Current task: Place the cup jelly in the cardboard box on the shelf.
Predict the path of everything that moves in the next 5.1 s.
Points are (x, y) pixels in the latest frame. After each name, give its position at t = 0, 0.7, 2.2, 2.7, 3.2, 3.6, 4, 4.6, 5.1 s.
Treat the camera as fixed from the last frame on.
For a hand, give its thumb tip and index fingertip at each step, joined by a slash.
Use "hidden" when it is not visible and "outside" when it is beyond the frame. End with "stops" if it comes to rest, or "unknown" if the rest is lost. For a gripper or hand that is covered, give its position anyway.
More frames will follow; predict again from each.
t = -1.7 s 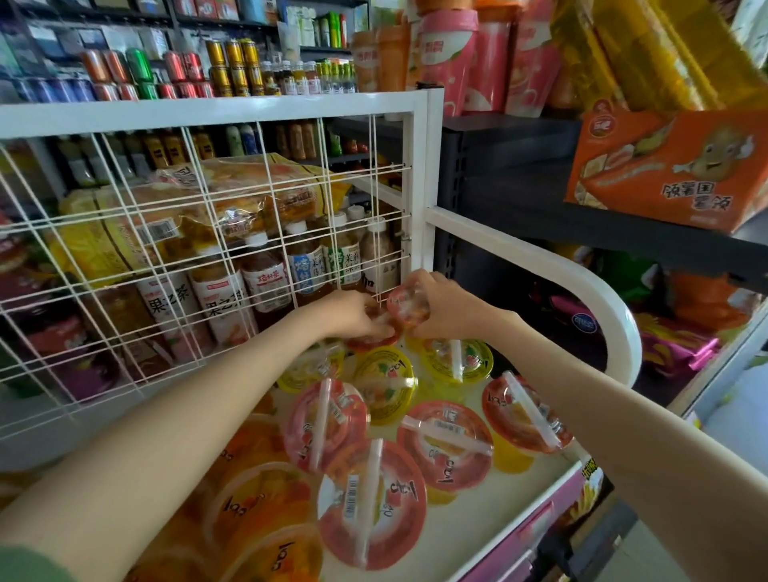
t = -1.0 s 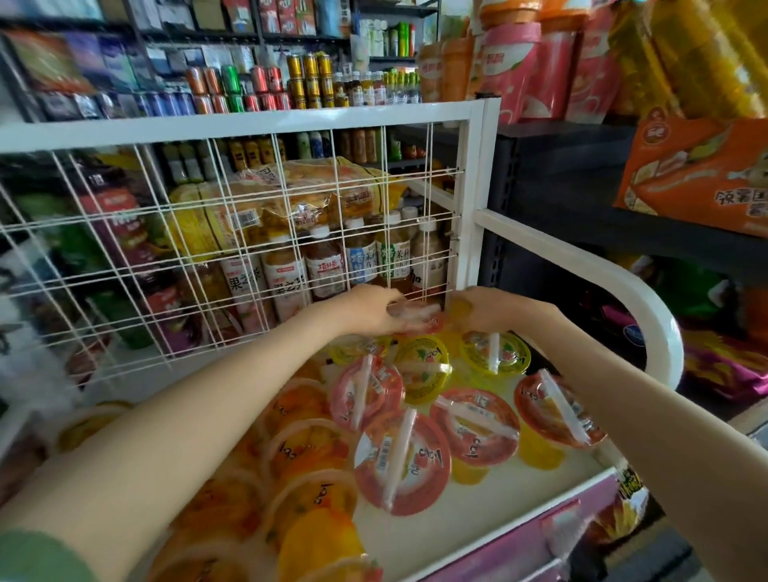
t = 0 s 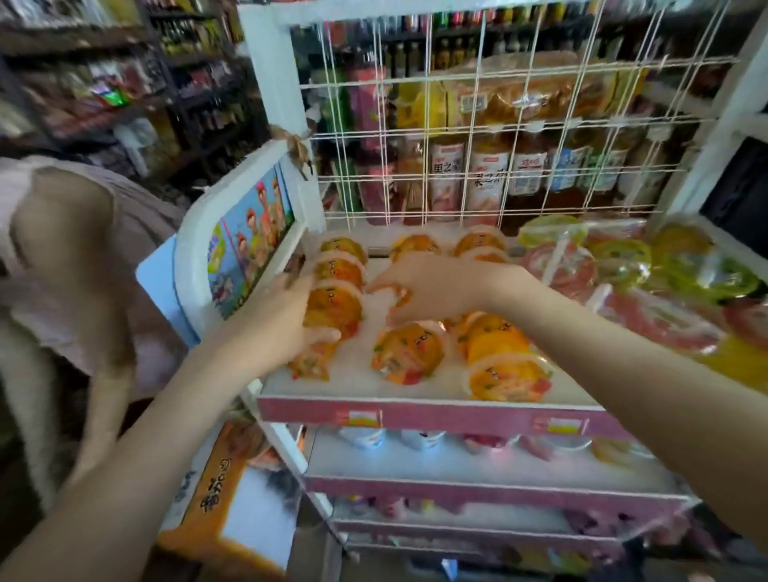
orange fruit jelly cup: (427, 303) (427, 303) (421, 311) (400, 307) (411, 308) (399, 312) stops
orange fruit jelly cup: (422, 272) (422, 272) (408, 272) (399, 278) (409, 270) (419, 273) (400, 271) stops
orange fruit jelly cup: (415, 248) (415, 248) (415, 248) (415, 248) (415, 248) (415, 248) (407, 247) (408, 247) (393, 245)
left hand: (341, 331)/(317, 269) (319, 345)/(309, 322) (319, 275)/(329, 277) (412, 328)/(387, 316) (405, 324)/(385, 320) (394, 269)/(385, 270) (371, 263)/(378, 236) (379, 257)/(382, 235) (390, 254)/(385, 224)
right hand: (387, 310)/(379, 300) (352, 322)/(330, 299) (405, 292)/(400, 297) (400, 288)/(377, 278) (420, 285)/(388, 276) (423, 251)/(408, 243) (423, 254)/(400, 246) (415, 228)/(406, 211) (399, 230)/(390, 234)

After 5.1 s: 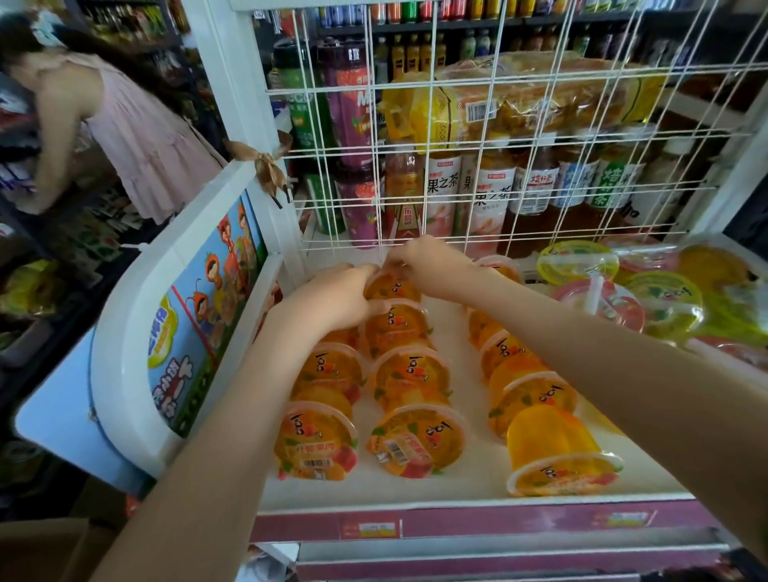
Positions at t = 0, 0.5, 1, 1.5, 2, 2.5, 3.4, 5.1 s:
tall red-lidded jelly cup: (656, 401) (656, 401) (656, 401) (656, 401) (656, 401) (656, 401) (656, 401) (643, 415)
tall pink-lidded jelly cup: (598, 305) (598, 305) (598, 305) (598, 305) (598, 305) (598, 305) (598, 305) (548, 327)
orange fruit jelly cup: (496, 271) (496, 271) (492, 277) (482, 279) (459, 275) (462, 277) (468, 282) hidden
orange fruit jelly cup: (503, 315) (503, 315) (518, 310) (502, 308) (476, 305) (480, 308) (503, 328) hidden
orange fruit jelly cup: (510, 354) (510, 354) (510, 354) (500, 355) (473, 352) (480, 353) stops
orange fruit jelly cup: (533, 401) (533, 401) (533, 401) (533, 401) (533, 401) (520, 397) (525, 398) (513, 398)
orange fruit jelly cup: (560, 460) (560, 460) (560, 460) (560, 460) (560, 460) (560, 460) (545, 464) (532, 460)
left hand: (392, 300)/(381, 260) (471, 294)/(463, 248) (486, 269)/(490, 258) (459, 260)/(476, 254) (460, 272)/(469, 247) (465, 302)/(478, 281) (468, 324)/(476, 323) (542, 352)/(535, 300)
right hand: (398, 266)/(386, 268) (502, 306)/(480, 271) (521, 324)/(481, 311) (524, 321)/(476, 320) (478, 322)/(452, 313) (493, 387)/(470, 305) (548, 445)/(501, 384) (651, 454)/(592, 357)

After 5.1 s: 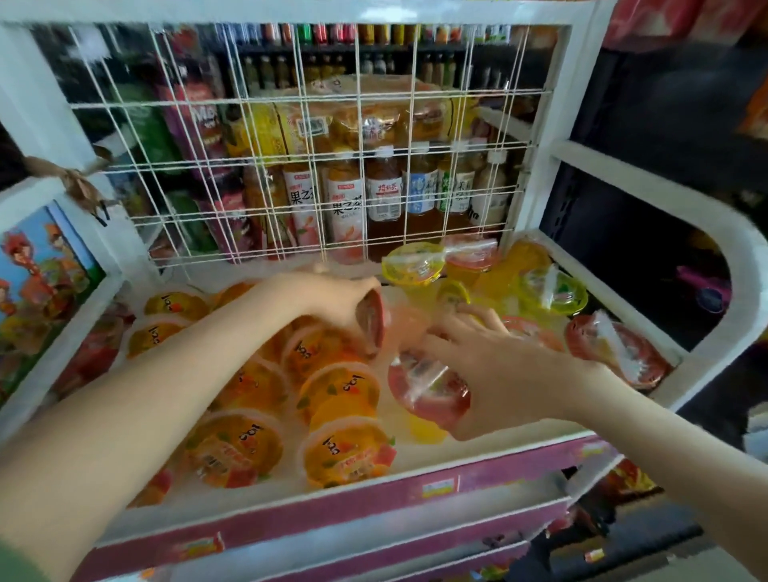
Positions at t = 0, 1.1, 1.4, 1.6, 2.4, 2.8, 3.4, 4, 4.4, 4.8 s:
tall red-lidded jelly cup: (430, 390) (441, 375) (441, 375) (441, 375) (441, 375) (441, 375) (434, 377) (435, 375) (432, 380) (433, 382)
tall red-lidded jelly cup: (528, 336) (528, 336) (528, 336) (528, 336) (528, 336) (528, 336) (528, 336) (528, 336) (528, 336) (506, 361)
tall pink-lidded jelly cup: (384, 322) (401, 310) (401, 310) (402, 306) (393, 306) (399, 307) (404, 307) (410, 304) (406, 297) (406, 297)
tall green-lidded jelly cup: (413, 265) (417, 263) (415, 271) (408, 267) (385, 263) stops
left hand: (377, 345)/(378, 298) (428, 270)/(381, 285) (420, 270)/(391, 285) (398, 275)/(391, 282) (395, 329)/(381, 277) (402, 334)/(389, 270) (412, 338)/(410, 279) (431, 321)/(423, 276) (448, 406)/(440, 327) (439, 432)/(431, 337)
right hand: (441, 424)/(399, 344) (436, 281)/(414, 226) (439, 295)/(389, 239) (423, 289)/(381, 241) (403, 285)/(367, 241) (419, 276)/(379, 237) (443, 420)/(404, 325) (435, 413)/(431, 331) (456, 425)/(431, 316) (499, 393)/(486, 307)

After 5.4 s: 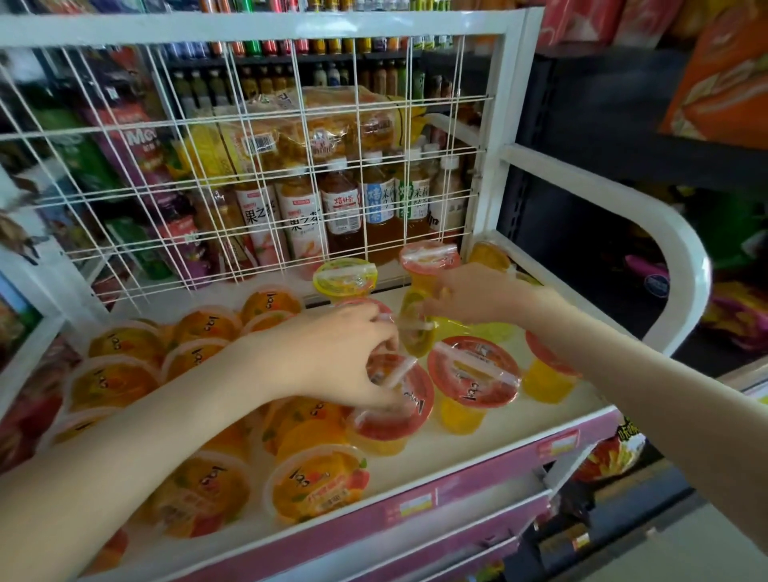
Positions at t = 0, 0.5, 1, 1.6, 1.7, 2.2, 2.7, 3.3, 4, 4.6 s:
tall pink-lidded jelly cup: (374, 312) (365, 324) (358, 327) stops
tall green-lidded jelly cup: (344, 278) (344, 278) (354, 271) (354, 272) (353, 274) (354, 273) (351, 273) (365, 277) stops
tall yellow-green-lidded jelly cup: (420, 322) (422, 303) (435, 303) (424, 303) (427, 305) (432, 317) stops
tall red-lidded jelly cup: (430, 259) (430, 259) (430, 259) (430, 259) (430, 259) (430, 259) (410, 265) (412, 268) (427, 270) (426, 272)
tall red-lidded jelly cup: (487, 257) (487, 257) (487, 257) (487, 257) (487, 257) (487, 257) (487, 257) (487, 257) (477, 252) (468, 248)
left hand: (421, 405)/(403, 340) (391, 322)/(388, 293) (396, 309)/(386, 270) (387, 321)/(376, 268) (382, 322)/(376, 270) (382, 324)/(379, 272) (381, 326)/(379, 273) (408, 290)/(399, 255) (448, 288)/(444, 253) (446, 291)/(443, 251)
right hand: (411, 301)/(424, 298) (440, 283)/(429, 276) (468, 282)/(427, 270) (436, 332)/(394, 276) (434, 331)/(400, 277) (415, 301)/(400, 266) (409, 288)/(401, 243) (464, 252)/(459, 231) (484, 264)/(482, 240) (451, 276)/(472, 254)

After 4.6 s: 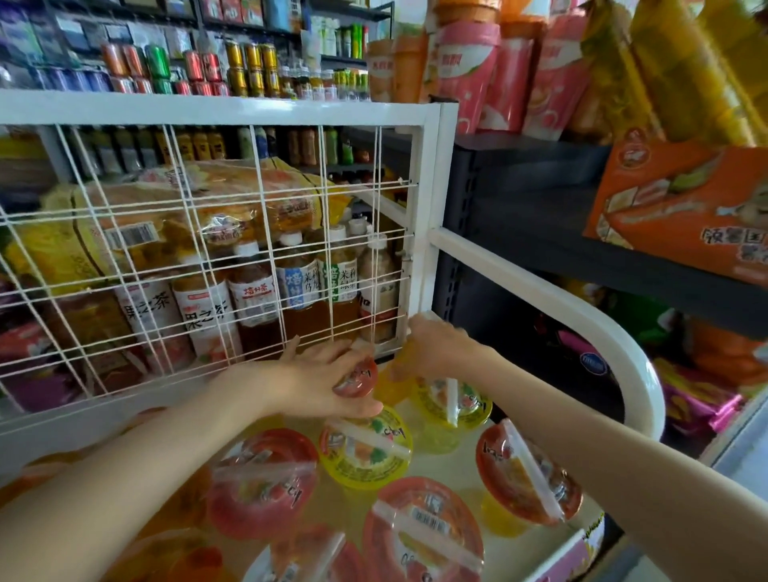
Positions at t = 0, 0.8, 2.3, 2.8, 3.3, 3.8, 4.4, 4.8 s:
tall red-lidded jelly cup: (527, 474) (527, 474) (527, 474) (527, 474) (527, 474) (527, 474) (507, 480) (498, 485)
tall green-lidded jelly cup: (452, 402) (452, 402) (452, 402) (439, 397) (437, 406) (447, 413) stops
tall red-lidded jelly cup: (356, 377) (346, 376) (350, 381) (351, 379) (341, 390) stops
tall red-lidded jelly cup: (402, 366) (386, 365) (387, 353) (399, 355) (406, 349) (414, 349) (417, 351) (417, 358)
left hand: (381, 405)/(375, 346) (376, 411)/(372, 344) (365, 419)/(362, 356) (373, 416)/(364, 352) (405, 353)/(415, 317) (427, 359)/(426, 319) (435, 370)/(416, 323) (429, 374)/(419, 329)
right hand: (386, 375)/(407, 343) (403, 353)/(391, 330) (389, 374)/(378, 323) (436, 442)/(423, 341) (433, 450)/(414, 365) (476, 483)/(447, 370) (509, 557)/(472, 400) (491, 553)/(472, 417)

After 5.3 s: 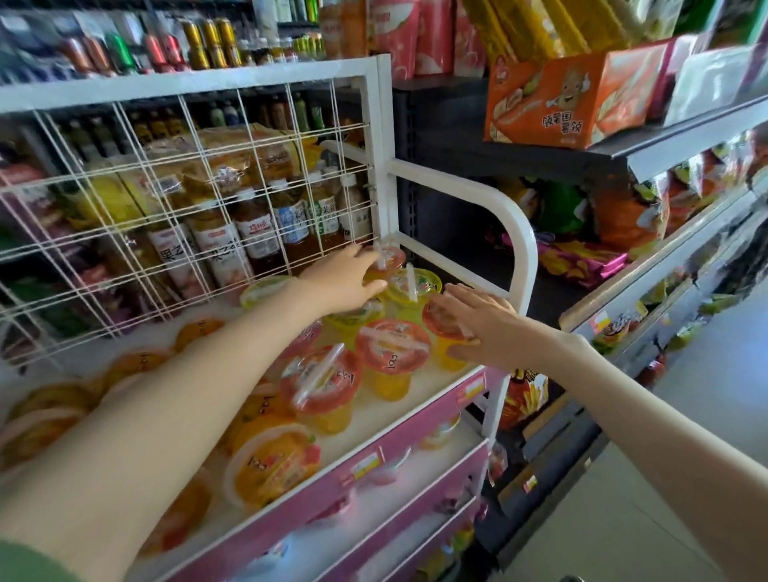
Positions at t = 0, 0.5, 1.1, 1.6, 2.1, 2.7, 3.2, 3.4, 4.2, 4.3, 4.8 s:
stack of blue jelly cups: hidden hidden outside (169, 580) (162, 569) outside outside outside outside outside hidden
left hand: (387, 279)/(381, 245) (406, 413)/(380, 366) outside (226, 579)/outside (222, 574)/outside (252, 578)/outside (337, 507)/(325, 474) (339, 501)/(336, 473) (392, 479)/(391, 456) (403, 486)/(399, 449) outside
right hand: (443, 345)/(428, 289) (474, 427)/(445, 361) (341, 558)/(330, 493) (333, 539)/(313, 495) (354, 518)/(313, 489) (292, 531)/(268, 528) (379, 474)/(373, 439) (397, 463)/(377, 450) (461, 440)/(440, 425) (453, 440)/(437, 419) outside

